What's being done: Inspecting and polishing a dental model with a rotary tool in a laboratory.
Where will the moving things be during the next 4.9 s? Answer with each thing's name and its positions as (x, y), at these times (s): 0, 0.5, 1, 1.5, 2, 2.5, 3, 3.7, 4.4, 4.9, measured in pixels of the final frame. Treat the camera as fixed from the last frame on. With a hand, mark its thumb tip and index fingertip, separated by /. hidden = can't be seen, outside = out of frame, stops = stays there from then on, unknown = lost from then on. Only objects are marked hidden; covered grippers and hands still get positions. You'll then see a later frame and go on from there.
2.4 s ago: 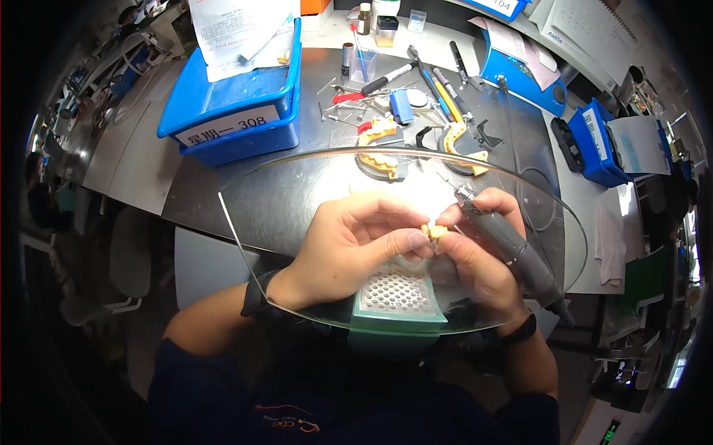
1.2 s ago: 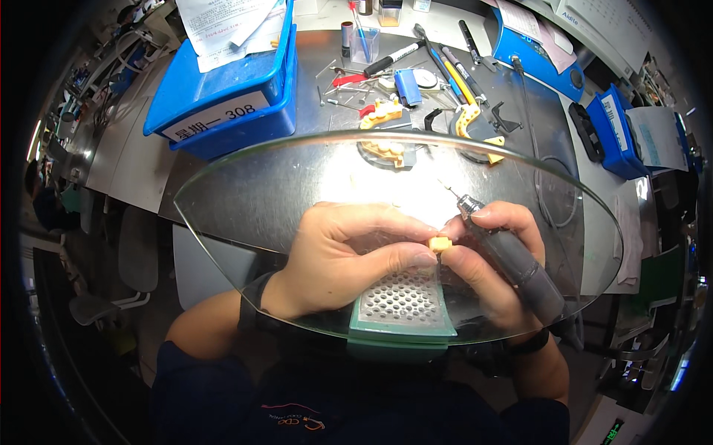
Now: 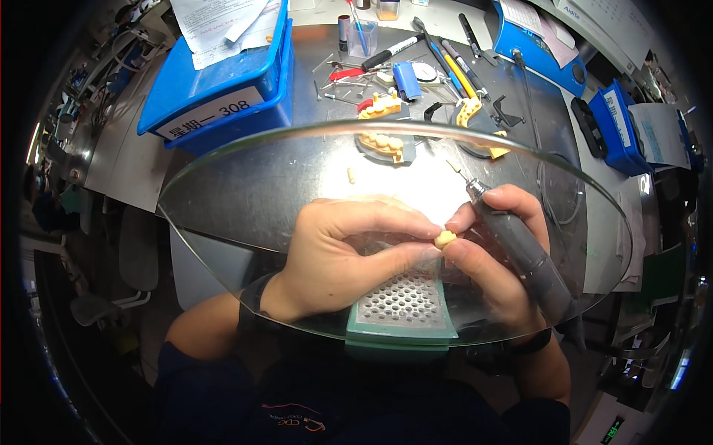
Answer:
grey rotary handpiece: (520, 245) (518, 256) (517, 259) (518, 258) (515, 257) (515, 257) (515, 258) (518, 259) (563, 218) (534, 274)
yellow tooth die: (446, 238) (443, 246) (443, 252) (444, 250) (443, 253) (443, 253) (442, 249) (443, 254) (460, 210) (460, 210)
left hand: (419, 259)/(430, 235) (423, 263)/(433, 235) (421, 264)/(432, 242) (424, 268)/(436, 244) (422, 269)/(430, 247) (427, 267)/(436, 245) (424, 265)/(430, 238) (424, 269)/(424, 257) (416, 256)/(426, 230) (419, 257)/(417, 218)
right hand: (453, 254)/(466, 202) (454, 263)/(480, 210) (452, 267)/(485, 216) (455, 270)/(486, 212) (456, 267)/(467, 217) (456, 264)/(480, 209) (452, 264)/(466, 217) (450, 273)/(486, 217) (542, 210)/(525, 163) (502, 272)/(483, 224)

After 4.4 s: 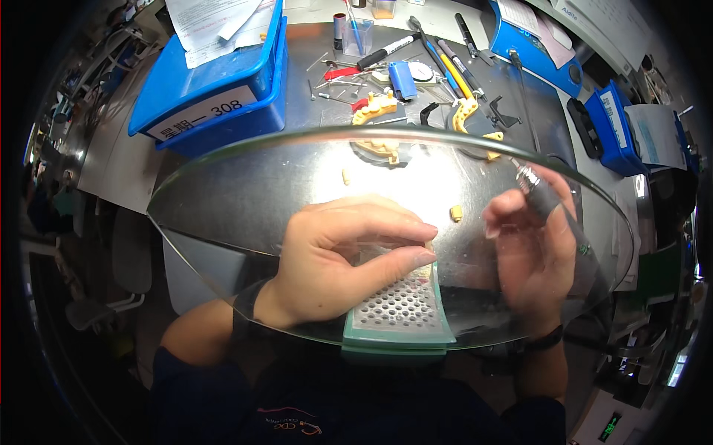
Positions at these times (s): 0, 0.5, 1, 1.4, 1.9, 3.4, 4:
grey rotary handpiece: (560, 220) (532, 278) (519, 283) (519, 281) (519, 282) hidden hidden
left hand: (412, 259)/(423, 233) (415, 260)/(414, 221) (417, 266)/(419, 225) (417, 265)/(421, 226) (418, 265)/(421, 226) (420, 270)/(424, 230) (420, 272)/(425, 229)
right hand: (540, 213)/(523, 164) (500, 276)/(481, 227) (474, 285)/(459, 243) stops

